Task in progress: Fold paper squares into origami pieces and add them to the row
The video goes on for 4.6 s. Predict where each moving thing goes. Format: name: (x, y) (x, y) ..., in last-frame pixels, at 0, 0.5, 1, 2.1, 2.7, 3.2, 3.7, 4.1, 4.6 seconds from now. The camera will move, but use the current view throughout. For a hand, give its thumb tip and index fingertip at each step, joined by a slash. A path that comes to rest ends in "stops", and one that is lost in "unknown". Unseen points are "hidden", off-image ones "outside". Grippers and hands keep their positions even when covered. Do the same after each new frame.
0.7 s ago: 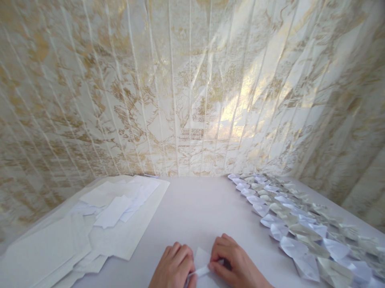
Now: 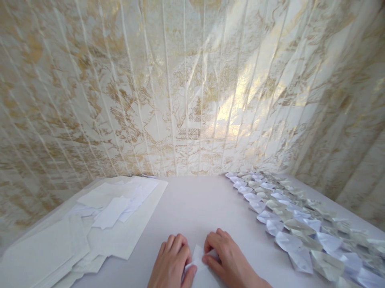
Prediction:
white folded origami paper: (198, 262) (200, 263) (203, 259) (197, 229) (201, 233) (205, 243) (207, 249) (206, 250) (209, 246)
left hand: (187, 267)/(189, 266) (185, 272)/(193, 261) (193, 274)/(197, 264) (199, 233)/(198, 228) (201, 238)/(201, 227) (198, 246)/(202, 226) (200, 256)/(204, 236) (209, 248)/(205, 248) (206, 238)/(202, 248)
right hand: (208, 257)/(206, 256) (217, 264)/(205, 248) (217, 268)/(203, 255) (202, 244)/(199, 241) (203, 247)/(200, 239) (207, 242)/(199, 234) (209, 245)/(201, 241) (209, 244)/(201, 249) (216, 243)/(205, 234)

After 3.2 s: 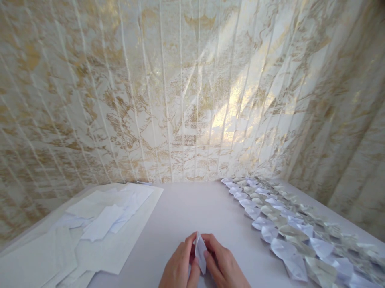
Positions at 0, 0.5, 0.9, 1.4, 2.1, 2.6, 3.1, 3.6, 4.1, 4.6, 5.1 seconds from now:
white folded origami paper: (200, 253) (203, 260) (202, 261) (204, 256) (206, 263) (202, 254) (200, 252) (200, 251) (207, 249) (200, 263) (203, 262)
left hand: (194, 257)/(198, 235) (196, 267)/(200, 245) (204, 258)/(201, 259) (201, 248)/(197, 259) (202, 250)/(202, 266) (197, 247)/(195, 263) (196, 246)/(196, 258) (202, 251)/(197, 264) (194, 242)/(196, 239) (201, 250)/(195, 253) (200, 248)/(202, 251)
right hand: (202, 252)/(195, 243) (205, 255)/(197, 251) (205, 254)/(196, 260) (211, 253)/(200, 244) (205, 247)/(203, 257) (201, 264)/(203, 262) (213, 254)/(205, 246) (203, 260)/(205, 265) (212, 246)/(212, 253) (208, 261)/(203, 253) (205, 246)/(209, 265)

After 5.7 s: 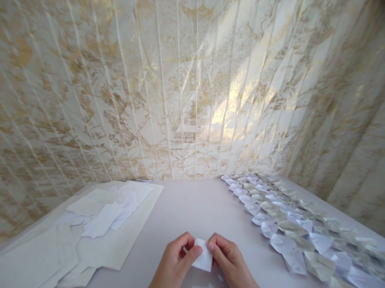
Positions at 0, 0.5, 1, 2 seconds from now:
left hand: (203, 246)/(194, 259) (204, 252)/(191, 266) (199, 240)/(195, 252) unknown
right hand: (207, 239)/(211, 259) (204, 247)/(208, 262) (206, 240)/(208, 259) (205, 266)/(197, 244)

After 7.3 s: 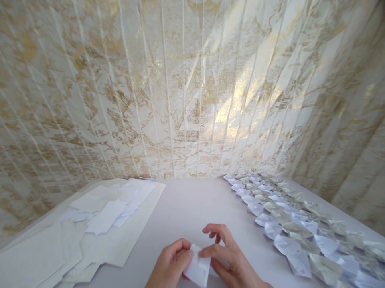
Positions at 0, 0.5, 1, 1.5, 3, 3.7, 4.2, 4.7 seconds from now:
white folded origami paper: (198, 266) (199, 254) (200, 260) (202, 259) (203, 248) (202, 260) (201, 259) (200, 268)
left hand: (198, 246)/(194, 260) (199, 249)/(201, 254) (203, 253)/(205, 266) (205, 258)/(205, 267) (200, 254)/(195, 261) (201, 256)/(199, 252) (197, 258)/(195, 259) unknown
right hand: (212, 254)/(199, 259) (204, 261)/(200, 266) (205, 254)/(210, 259) (206, 254)/(207, 254) (202, 258)/(194, 258) (201, 262)/(196, 249) (204, 257)/(198, 261) (198, 263)/(194, 264)

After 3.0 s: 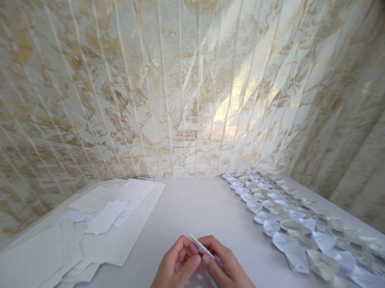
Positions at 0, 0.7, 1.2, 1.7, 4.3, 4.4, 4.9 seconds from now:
white folded origami paper: (202, 246) (201, 259) (200, 257) (199, 266) (197, 257) (197, 255) (198, 261)
left hand: (199, 253)/(194, 259) (200, 254)/(198, 250) (196, 257)/(194, 258) unknown
right hand: (201, 256)/(193, 257) (200, 261)/(195, 248) (203, 255)/(197, 260) (197, 261)/(193, 263) (202, 260)/(195, 261) (199, 266)/(195, 260) (200, 256)/(207, 266)

